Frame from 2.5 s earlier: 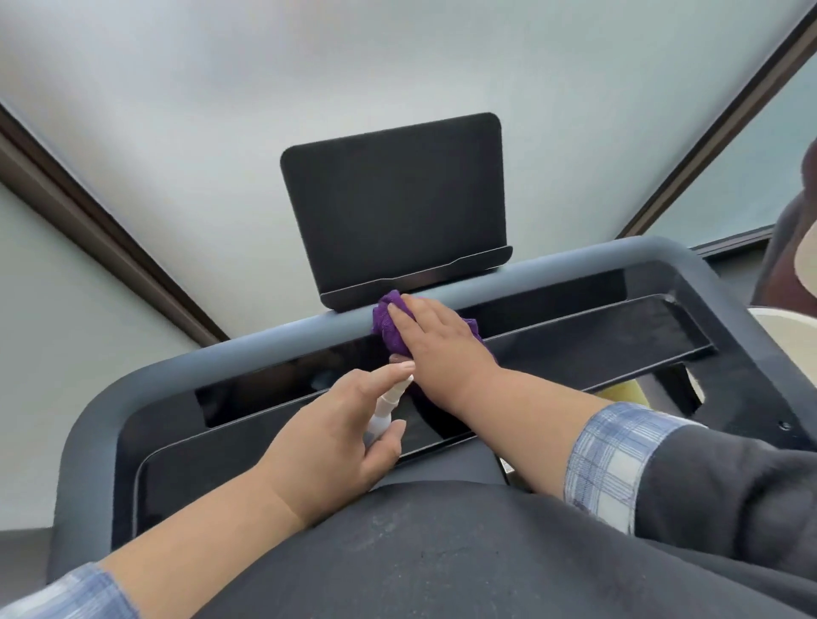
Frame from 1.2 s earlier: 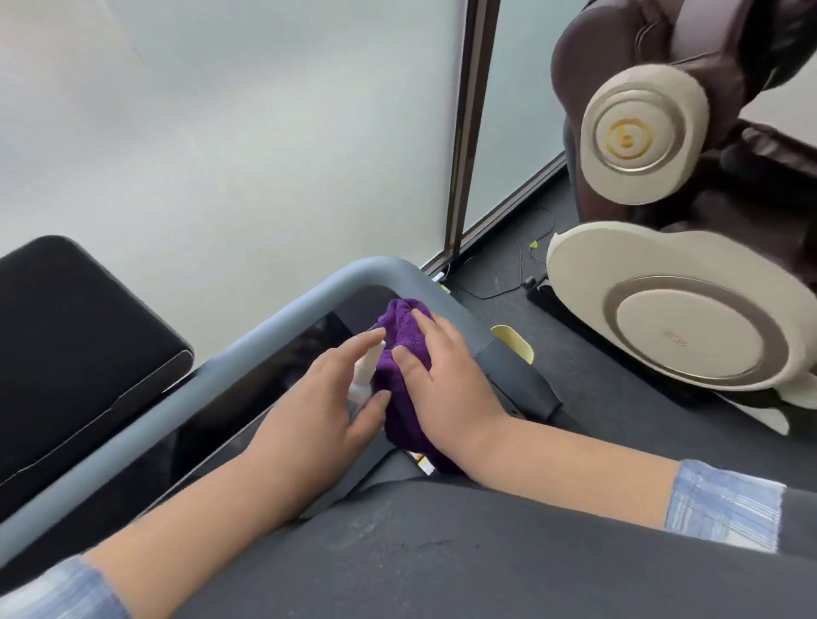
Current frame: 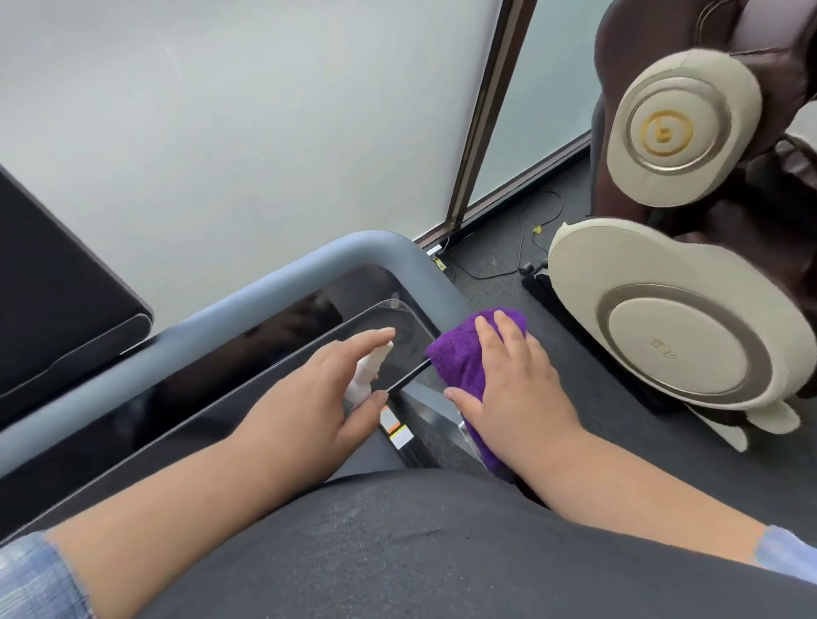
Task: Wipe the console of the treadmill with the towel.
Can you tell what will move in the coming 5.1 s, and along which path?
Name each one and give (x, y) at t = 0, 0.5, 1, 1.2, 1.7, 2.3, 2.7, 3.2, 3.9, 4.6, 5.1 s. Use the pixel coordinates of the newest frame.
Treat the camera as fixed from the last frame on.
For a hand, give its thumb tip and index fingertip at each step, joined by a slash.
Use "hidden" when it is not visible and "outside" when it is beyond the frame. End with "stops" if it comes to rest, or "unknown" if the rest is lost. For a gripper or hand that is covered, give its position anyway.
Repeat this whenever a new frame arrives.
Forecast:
purple towel: (465, 361) (430, 321) (371, 262) (381, 271) (339, 270) (359, 264) (320, 274) (444, 333) (471, 367) (415, 295) (291, 287)
small white disinfectant spray bottle: (359, 389) (352, 405) (340, 396) (325, 404) (274, 426) (303, 427) (290, 439) (303, 426) (398, 418) (364, 416) (253, 472)
left hand: (385, 400)/(394, 335) (380, 412)/(381, 345) (371, 401)/(368, 335) (355, 407)/(348, 344) (307, 429)/(289, 362) (336, 424)/(321, 365) (326, 438)/(309, 375) (336, 428)/(322, 368) (419, 427)/(430, 362) (386, 425)/(398, 361) (286, 472)/(273, 406)
right hand: (444, 388)/(485, 316) (418, 343)/(453, 273) (361, 283)/(385, 216) (376, 296)/(388, 224) (356, 310)/(320, 230) (373, 300)/(349, 223) (325, 324)/(298, 243) (426, 356)/(461, 287) (453, 389)/(493, 316) (394, 313)/(437, 261) (298, 338)/(270, 268)

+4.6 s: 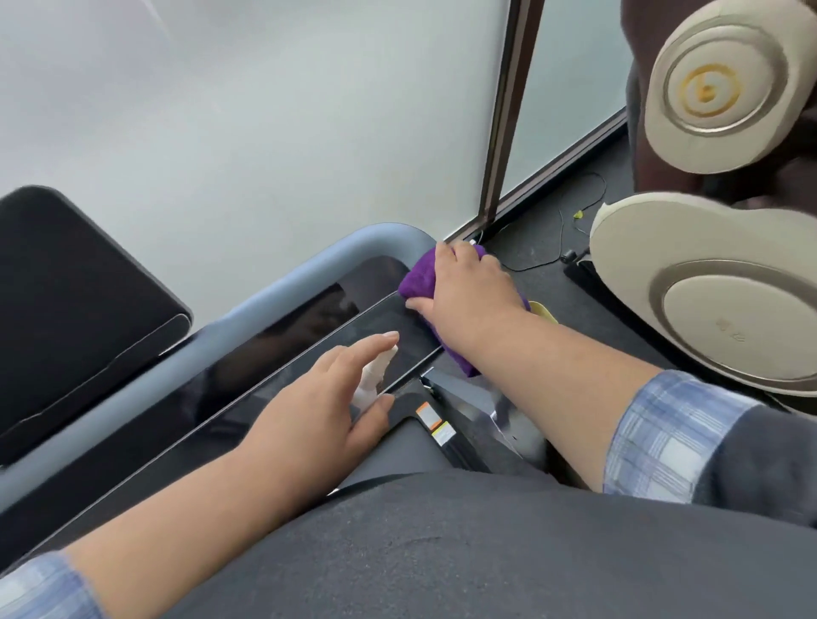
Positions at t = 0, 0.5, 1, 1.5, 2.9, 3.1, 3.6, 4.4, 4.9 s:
purple towel: (424, 281) (308, 282) (405, 365) (533, 383) (393, 268) (335, 277) (337, 271) (334, 276) (425, 299)
small white disinfectant spray bottle: (365, 393) (268, 446) (324, 390) (480, 340) (291, 396) (269, 439) (273, 450) (314, 415) (372, 401)
left hand: (390, 402)/(393, 338) (299, 447)/(281, 385) (356, 391)/(345, 331) (484, 341)/(499, 298) (317, 390)/(305, 335) (300, 433)/(285, 379) (307, 448)/(290, 395) (341, 421)/(336, 360) (393, 412)/(401, 354)
right hand: (403, 300)/(444, 246) (317, 330)/(289, 266) (412, 409)/(399, 341) (508, 397)/(549, 333) (382, 292)/(382, 220) (341, 307)/(304, 244) (351, 301)/(318, 240) (345, 304)/(317, 247) (424, 325)/(429, 261)

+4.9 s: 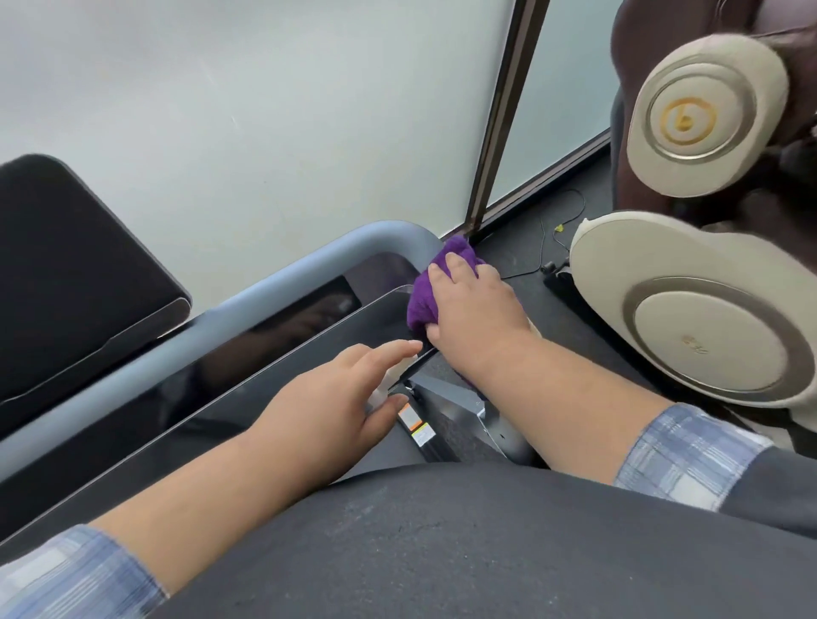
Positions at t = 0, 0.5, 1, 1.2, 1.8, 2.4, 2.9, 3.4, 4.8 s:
purple towel: (429, 296) (462, 332) (496, 364) (514, 382) (387, 259) (259, 293) (347, 403) outside hidden
small white disinfectant spray bottle: (383, 389) (369, 385) (429, 382) (432, 376) (306, 400) (217, 427) (243, 438) outside hidden
left hand: (402, 401)/(414, 345) (396, 392)/(399, 334) (449, 393)/(460, 334) (449, 387)/(461, 329) (334, 402)/(320, 341) (258, 431)/(214, 354) (277, 460)/(290, 354) outside unknown
right hand: (427, 321)/(435, 260) (455, 348)/(472, 283) (490, 396)/(506, 323) (508, 417)/(521, 342) (375, 276)/(385, 209) (260, 345)/(236, 294) (319, 403)/(357, 339) outside unknown

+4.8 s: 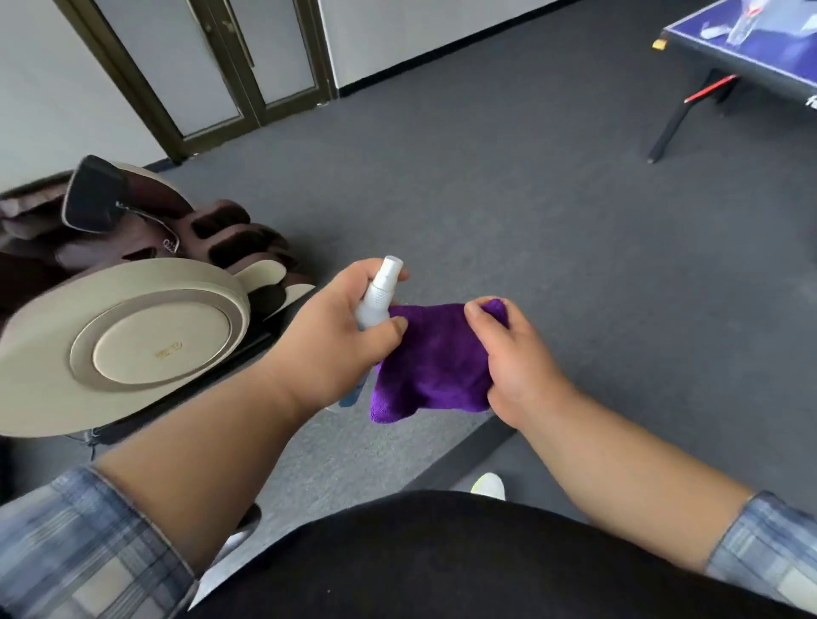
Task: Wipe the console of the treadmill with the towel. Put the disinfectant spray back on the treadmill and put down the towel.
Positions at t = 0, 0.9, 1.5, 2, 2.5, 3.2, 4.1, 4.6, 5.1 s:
purple towel: (434, 357) (331, 155) (156, 186) (28, 209) outside outside outside outside outside
small white disinfectant spray bottle: (369, 325) (282, 151) (110, 201) outside outside outside outside outside outside
left hand: (402, 321)/(408, 279) (292, 126)/(280, 102) (111, 181)/(85, 166) outside outside outside unknown
right hand: (461, 305)/(464, 312) (323, 119)/(330, 107) (132, 160)/(130, 152) outside outside outside outside outside outside

